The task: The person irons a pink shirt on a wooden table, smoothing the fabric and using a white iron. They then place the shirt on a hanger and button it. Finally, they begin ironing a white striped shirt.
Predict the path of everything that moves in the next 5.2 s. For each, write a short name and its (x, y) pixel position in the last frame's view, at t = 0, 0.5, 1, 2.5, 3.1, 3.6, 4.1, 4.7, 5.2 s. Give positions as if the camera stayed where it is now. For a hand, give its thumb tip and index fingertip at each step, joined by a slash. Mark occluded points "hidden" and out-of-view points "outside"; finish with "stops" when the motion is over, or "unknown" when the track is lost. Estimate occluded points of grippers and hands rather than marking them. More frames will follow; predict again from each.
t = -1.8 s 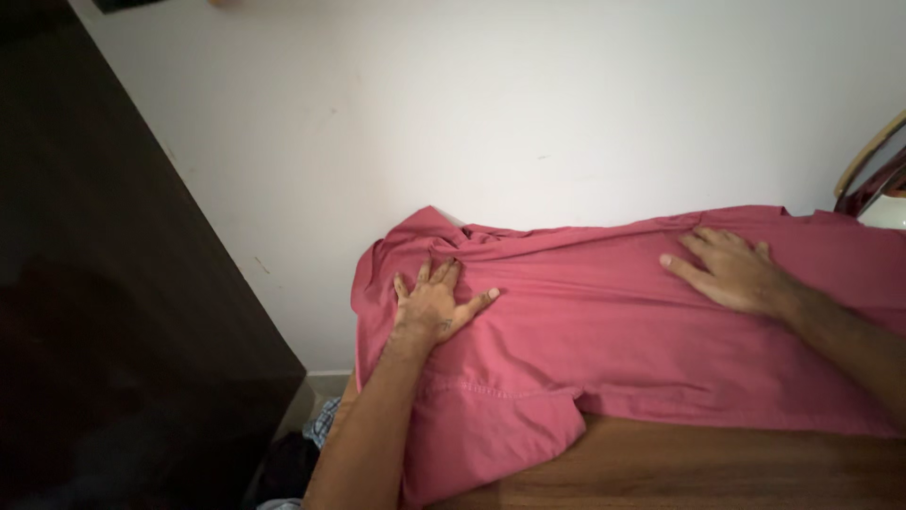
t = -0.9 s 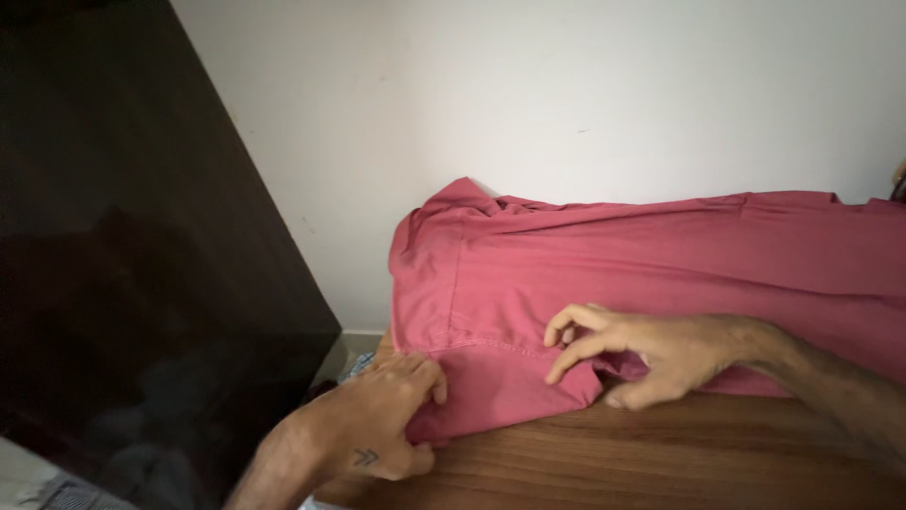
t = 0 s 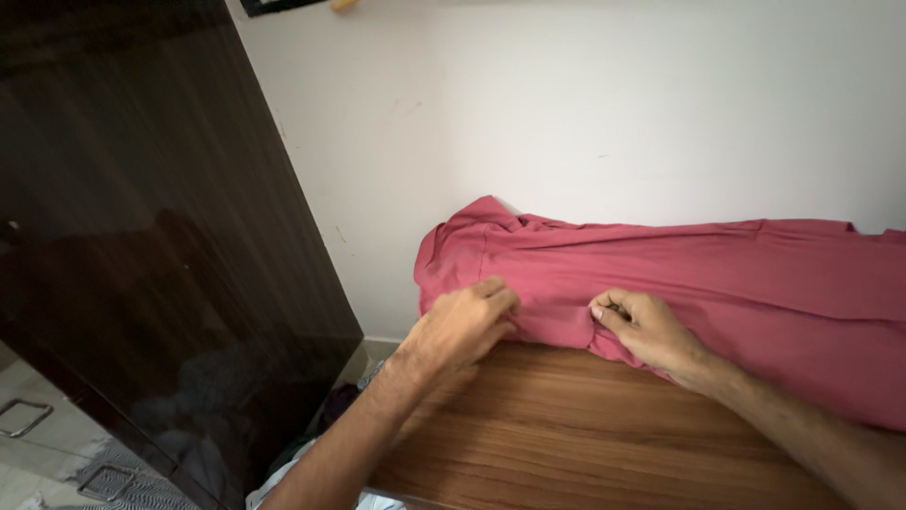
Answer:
pink shirt: (651, 293) (655, 304) (666, 286) (697, 312) (700, 381) (703, 347) (688, 329) (683, 345) (694, 358)
left hand: (507, 323)/(507, 310) (513, 349)/(522, 326) (502, 329)/(507, 321) (620, 365)/(661, 335) outside/(654, 476) (628, 341)/(573, 286) (594, 300)/(555, 262) (648, 335)/(634, 319) (694, 396)/(654, 330)
right hand: (600, 318)/(594, 321) (595, 326)/(594, 324) (611, 312)/(601, 302) (749, 392)/(734, 349) outside (839, 314)/(858, 284) (840, 275)/(849, 284) outside outside

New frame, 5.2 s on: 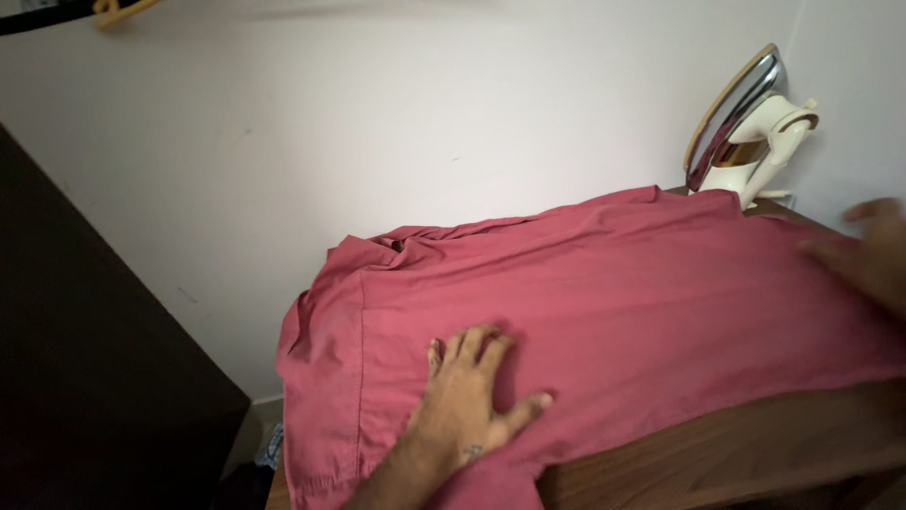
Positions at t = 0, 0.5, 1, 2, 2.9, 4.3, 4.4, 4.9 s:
pink shirt: (559, 333) (564, 345) (555, 334) (544, 326) (543, 315) (463, 344) (462, 347) (444, 375)
white and chrome iron: (747, 133) (747, 133) (747, 133) (747, 133) (747, 133) (471, 263) (428, 292) (373, 339)
left hand: (550, 401)/(506, 333) (569, 403)/(559, 358) (475, 309)/(429, 275) (460, 322)/(424, 287) (475, 305)/(436, 270) (304, 300)/(253, 313) (290, 306)/(257, 318) (269, 309)/(261, 309)
right hand: (779, 246)/(842, 219) (703, 237)/(715, 233) (635, 242)/(655, 220) (602, 261)/(616, 229) (779, 151)/(795, 159) (430, 231)/(472, 231) (363, 283)/(411, 262) (297, 341)/(362, 308)

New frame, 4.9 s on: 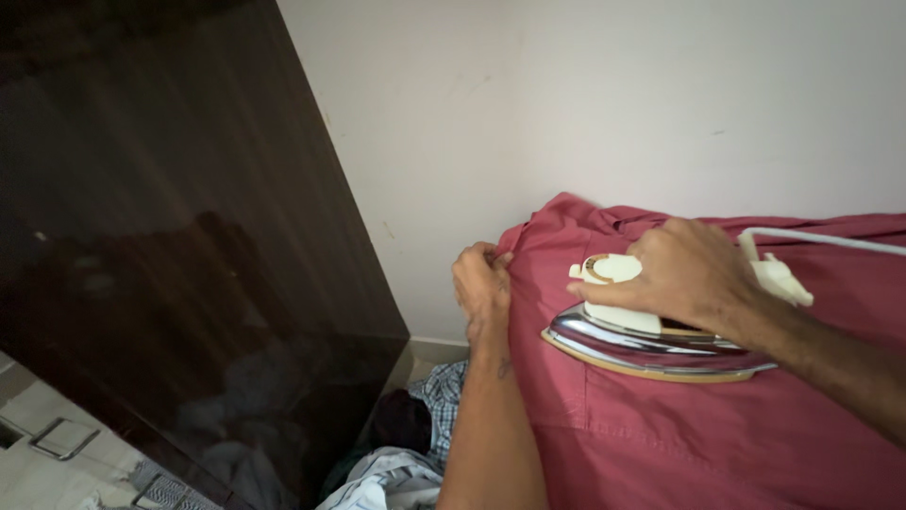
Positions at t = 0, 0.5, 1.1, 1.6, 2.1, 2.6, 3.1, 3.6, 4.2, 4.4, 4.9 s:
pink shirt: (694, 390) (699, 384) (695, 387) (704, 386) (715, 397) (735, 397) (824, 416) (814, 385) (877, 358) stops
white and chrome iron: (672, 322) (649, 317) (649, 326) (635, 328) (624, 338) (626, 295) (733, 325) (771, 300) (768, 328) (759, 328) (838, 368)
left hand: (506, 258)/(495, 257) (500, 259)/(487, 261) (497, 259)/(490, 268) (487, 252)/(483, 250) (519, 421)/(474, 365) (541, 465)/(538, 441) (557, 472)/(550, 453) (556, 441)/(543, 440) (559, 311)/(576, 284) (554, 307)/(570, 280) (569, 300)/(571, 281)
right hand: (578, 298)/(657, 281) (561, 293)/(629, 277) (563, 318)/(628, 283) (550, 334)/(605, 290) (551, 352)/(601, 312) (545, 276)/(607, 249) (634, 312)/(732, 282) (663, 280)/(752, 252) (668, 301)/(775, 288) (664, 323)/(757, 286) (726, 348)/(833, 317)

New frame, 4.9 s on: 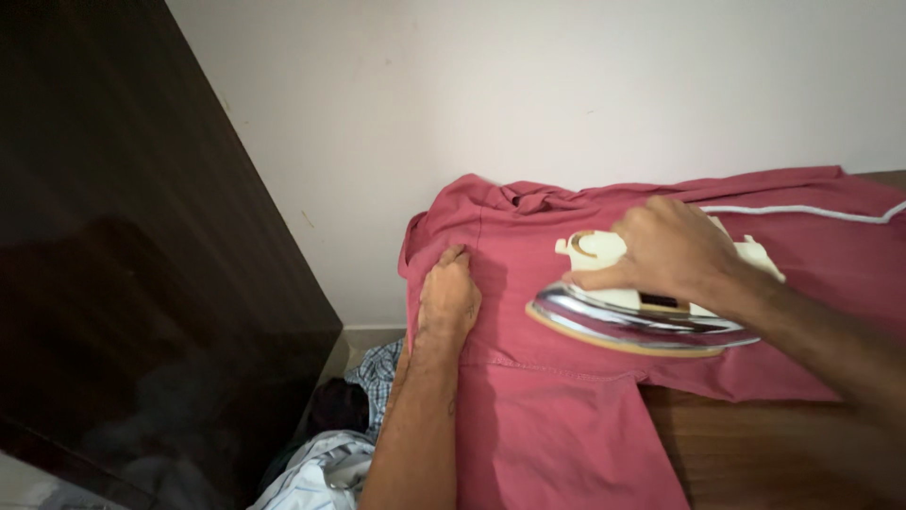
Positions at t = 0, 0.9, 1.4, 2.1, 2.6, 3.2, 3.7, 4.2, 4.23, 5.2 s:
pink shirt: (630, 297) (630, 297) (630, 297) (630, 297) (630, 297) (630, 297) (630, 297) (630, 297) (630, 297) (826, 241)
white and chrome iron: (654, 297) (862, 318) (860, 294) (891, 271) outside outside outside outside outside outside
left hand: (466, 272)/(468, 256) (521, 264)/(485, 249) (646, 243)/(630, 229) (658, 255)/(646, 225) (683, 254)/(646, 222) (746, 253)/(748, 228) (749, 254)/(741, 225) (757, 258)/(743, 226) (759, 258)/(742, 226) (839, 310)/(785, 250)
right hand: (576, 294)/(649, 259) (764, 311)/(821, 283) (756, 270)/(852, 251) (788, 256)/(837, 240) (831, 232)/outside (858, 214)/outside outside outside outside outside

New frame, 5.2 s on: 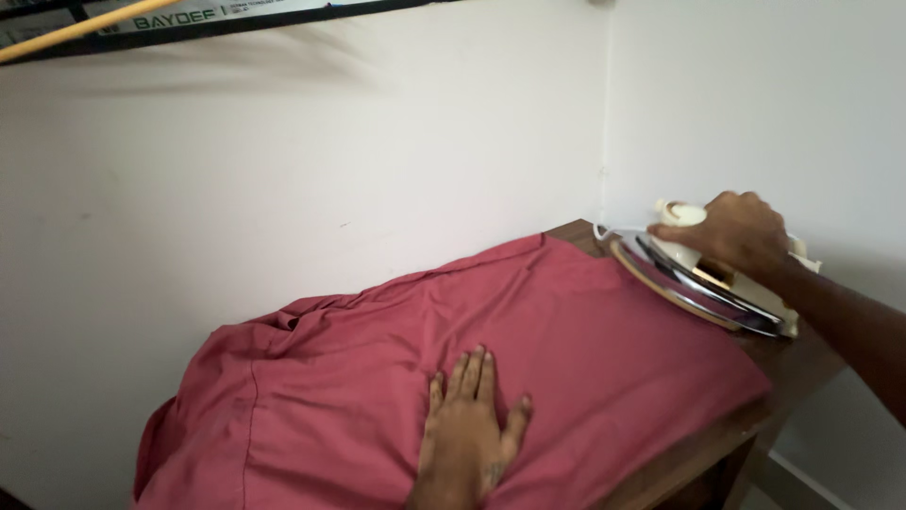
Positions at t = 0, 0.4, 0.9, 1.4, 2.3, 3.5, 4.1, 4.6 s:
pink shirt: (453, 390) (471, 386) (486, 387) (452, 405) (443, 402) (425, 474) stops
white and chrome iron: (715, 272) (671, 206) (662, 193) (624, 227) stops
left hand: (523, 401)/(480, 352) (561, 469)/(510, 410) (514, 415)/(474, 384) (351, 371)/(305, 363) (266, 375)/(260, 368) (323, 422)/(272, 398) (270, 455)/(224, 426) (310, 426)/(254, 399)
right hand: (652, 235)/(711, 245) (671, 156)/(690, 182) (690, 180)/(685, 202) (502, 306)/(514, 301) (510, 274)/(518, 264) (571, 318)/(573, 291) (494, 319)/(504, 284) (510, 302)/(511, 270)

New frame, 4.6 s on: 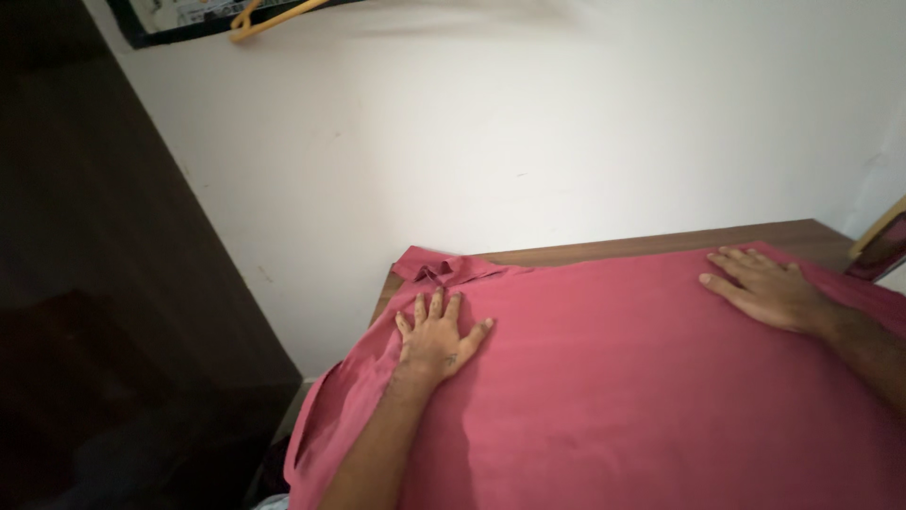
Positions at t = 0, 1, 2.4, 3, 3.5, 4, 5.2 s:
pink shirt: (595, 382) (595, 382) (503, 394) (479, 391) (458, 378) (446, 374) (469, 380)
white and chrome iron: (881, 244) (881, 244) (509, 301) (445, 340) (435, 317) (422, 308) (447, 322)
left hand: (492, 325)/(451, 291) (731, 326)/(698, 286) (360, 305)/(350, 310) (367, 298)/(356, 298) (360, 289)/(356, 293) stops
right hand: (707, 285)/(716, 253) outside (449, 233)/(497, 273) (381, 319)/(434, 313) (379, 312)/(426, 294) (365, 291)/(423, 280) (397, 320)/(436, 306)

